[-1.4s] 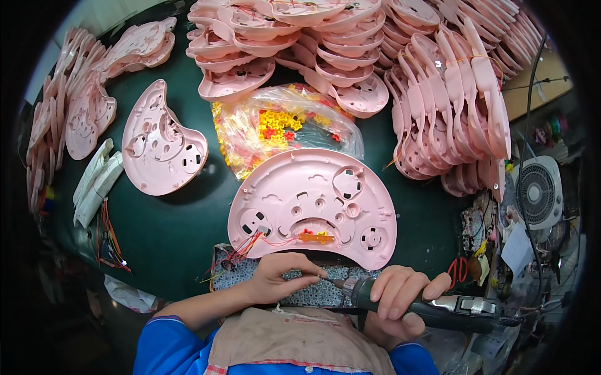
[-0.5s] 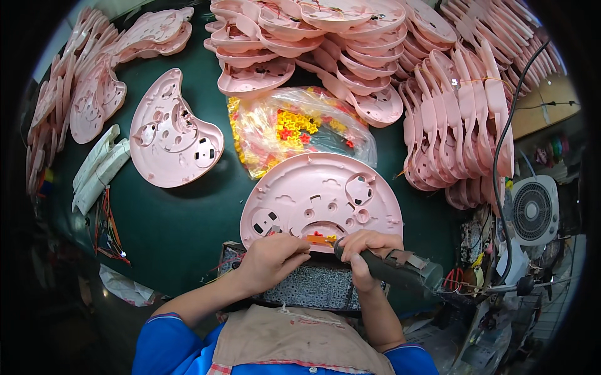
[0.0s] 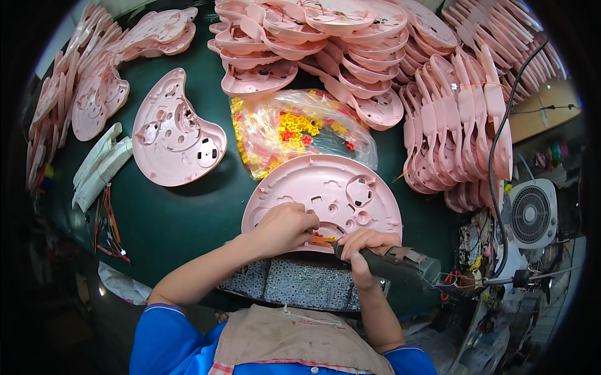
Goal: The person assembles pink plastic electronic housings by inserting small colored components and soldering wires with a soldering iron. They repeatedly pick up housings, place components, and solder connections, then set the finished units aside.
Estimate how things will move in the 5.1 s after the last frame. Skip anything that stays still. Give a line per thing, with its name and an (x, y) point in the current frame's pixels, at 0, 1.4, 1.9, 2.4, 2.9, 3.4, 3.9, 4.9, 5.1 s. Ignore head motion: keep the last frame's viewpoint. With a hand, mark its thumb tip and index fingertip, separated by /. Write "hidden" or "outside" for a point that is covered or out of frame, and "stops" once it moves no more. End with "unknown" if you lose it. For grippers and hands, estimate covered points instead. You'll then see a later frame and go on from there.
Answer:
dark green electric screwdriver: (390, 263) (377, 257) (423, 289) (446, 305) (457, 299) (456, 292) (457, 293) (455, 274) (446, 250)
wire harness with orange circuit board: (321, 240) (285, 244) (311, 240) (333, 236) (330, 240) (365, 239) (361, 234) (353, 238) (355, 237)
left hand: (308, 238)/(312, 230) (252, 272)/(243, 266) (259, 270)/(258, 258) (354, 222)/(363, 209) (346, 225)/(356, 216) (356, 271)/(350, 258) (358, 269)/(363, 262) (364, 254)/(372, 228) (352, 251)/(359, 228)
right hand: (346, 250)/(372, 237) (332, 247)/(355, 231) (388, 284)/(404, 269) (418, 300)/(439, 283) (432, 295)/(453, 279) (435, 296)/(457, 278) (440, 302)/(464, 282) (434, 264)/(456, 250) (419, 234)/(440, 222)

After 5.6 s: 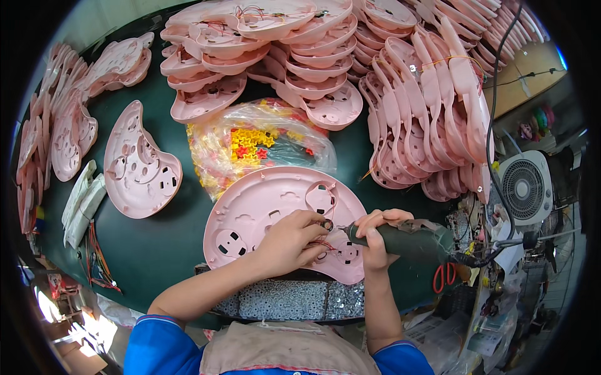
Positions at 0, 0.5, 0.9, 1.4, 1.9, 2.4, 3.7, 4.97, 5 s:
dark green electric screwdriver: (404, 240) (406, 236) (426, 261) (430, 271) (429, 277) (423, 278) (406, 306) (414, 268) (411, 262)
wire harness with orange circuit board: (321, 245) (325, 248) hidden hidden hidden hidden (286, 252) (323, 247) (322, 247)
left hand: (321, 251)/(326, 233) (329, 231)/(333, 220) (338, 244)/(342, 234) (334, 248)/(330, 239) (330, 247)/(331, 239) (332, 251)/(331, 240) (329, 281)/(333, 271) (323, 248)/(315, 229) (321, 244)/(312, 224)
right hand: (368, 228)/(389, 212) (370, 224)/(390, 209) (396, 251)/(423, 235) (404, 266)/(429, 246) (409, 273)/(432, 251) (395, 271)/(424, 251) (365, 301)/(384, 283) (381, 262)/(409, 243) (375, 250)/(402, 233)

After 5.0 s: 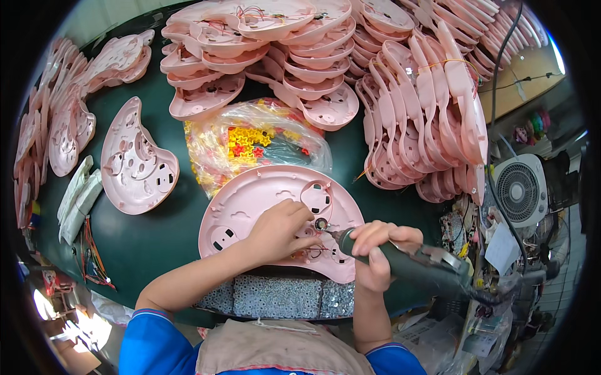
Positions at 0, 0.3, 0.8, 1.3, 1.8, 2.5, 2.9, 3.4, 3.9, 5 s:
dark green electric screwdriver: (406, 260) (388, 239) (390, 226) (417, 232) (458, 223) stops
wire harness with orange circuit board: (317, 246) (312, 245) (310, 244) (327, 242) (306, 249) (283, 250) (282, 250) (283, 251) (291, 247) (281, 251)
left hand: (316, 243)/(308, 223) (318, 245)/(310, 225) (317, 247)/(309, 225) (322, 244)/(329, 232) (313, 236)/(320, 224) (261, 242)/(259, 237) (268, 235)/(267, 231) (260, 241)/(258, 239) (280, 227)/(281, 224) (279, 224)/(282, 217)
right hand: (370, 248)/(397, 231) (353, 226)/(373, 209) (349, 218)/(367, 199) (393, 228)/(409, 205) (321, 254)/(325, 249) (294, 227)/(292, 224) (296, 223)/(297, 221) (314, 264)/(304, 256) (338, 239)/(341, 235) (309, 236)/(313, 236)

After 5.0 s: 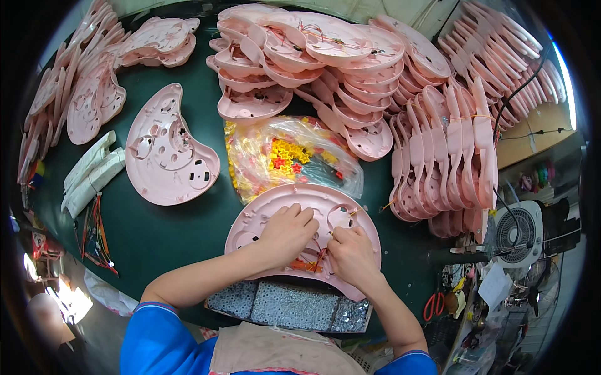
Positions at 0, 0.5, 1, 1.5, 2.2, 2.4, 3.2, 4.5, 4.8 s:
pink plastic housing: (304, 234) (305, 238) (332, 15) (330, 31) stops
pink plastic housing: (166, 150) (166, 150) (168, 147) (248, 141) (303, 237) stops
wire harness with orange circuit board: (310, 264) (309, 268) (335, 20) (330, 23) (330, 23) (330, 23) (330, 23) hidden hidden
red star button: hidden hidden hidden hidden hidden (298, 163) (301, 261) hidden (295, 264)
left hand: (304, 239)/(308, 232) (229, 224)/(220, 199) (189, 191)/(204, 190) (202, 219)/(210, 194) (239, 224)/(240, 199) (220, 220)/(219, 197) (294, 262)/(295, 257) (293, 264)/(284, 243) (271, 304)/(267, 296)
right hand: (330, 253)/(335, 254) (375, 263)/(378, 252) (358, 54)/(369, 58) (413, 164)/(377, 152) (317, 173)/(319, 164) (296, 170)/(295, 160) (322, 266)/(316, 257) (316, 271)/(310, 264) (317, 267)/(319, 264)

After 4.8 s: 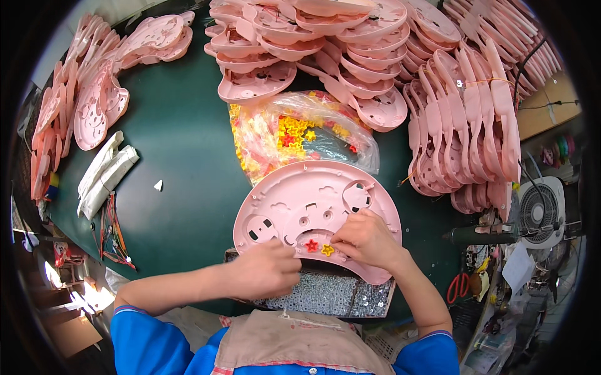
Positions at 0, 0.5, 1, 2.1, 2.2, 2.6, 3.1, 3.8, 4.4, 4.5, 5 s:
dark green electric screwdriver: (481, 235) (481, 235) (481, 235) (479, 243) (475, 261) (466, 293) (401, 306) (410, 325) (415, 303) (412, 305) (424, 303)
wire harness with orange circuit board: hidden hidden hidden hidden hidden hidden hidden hidden (129, 208) (163, 197) (200, 212)
wire harness with orange circuit board: hidden hidden hidden hidden hidden hidden hidden hidden (127, 209) (161, 198) (197, 213)
left hand: (287, 289)/(283, 280) (291, 300)/(293, 294) (301, 273)/(305, 265) (304, 250)/(303, 245) (306, 248)/(305, 243) (309, 242)/(310, 237) (318, 291)/(318, 284) (325, 301)/(320, 292) (157, 231)/(139, 217) (190, 234)/(173, 212) (196, 226)/(190, 224)
right hand: (335, 248)/(336, 245) (336, 250)/(339, 249) (334, 244)/(337, 247) (466, 240)/(480, 225) (463, 255)/(476, 230) (439, 307)/(454, 278) (352, 310)/(373, 294) (373, 337)/(398, 312) (399, 298)/(419, 275) (398, 298)/(414, 276) (406, 295)/(425, 273)

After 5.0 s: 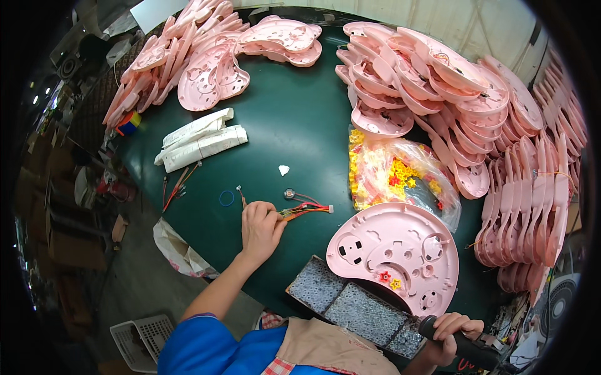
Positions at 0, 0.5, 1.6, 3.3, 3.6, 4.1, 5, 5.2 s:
dark green electric screwdriver: (460, 344) (462, 345) (464, 348) (465, 319) (461, 316) (461, 342) (473, 338) (477, 331)
wire harness with orange circuit board: (293, 212) (273, 133) (260, 94) (401, 282) (402, 283) (408, 280) stops
wire harness with orange circuit board: (293, 212) (304, 202) stops
left hand: (283, 222)/(278, 219) (262, 134)/(267, 130) (257, 90)/(266, 87) (385, 286)/(387, 279) (386, 287)/(385, 280) (383, 299)/(389, 288) (376, 314)/(381, 309) (384, 295)/(385, 288)
right hand: (448, 335)/(468, 321) (447, 336)/(468, 322) (446, 338)/(468, 329) (429, 311)/(453, 306) (423, 305)/(447, 300) (412, 335)/(437, 328) (419, 343)/(449, 333) (422, 333)/(452, 323)

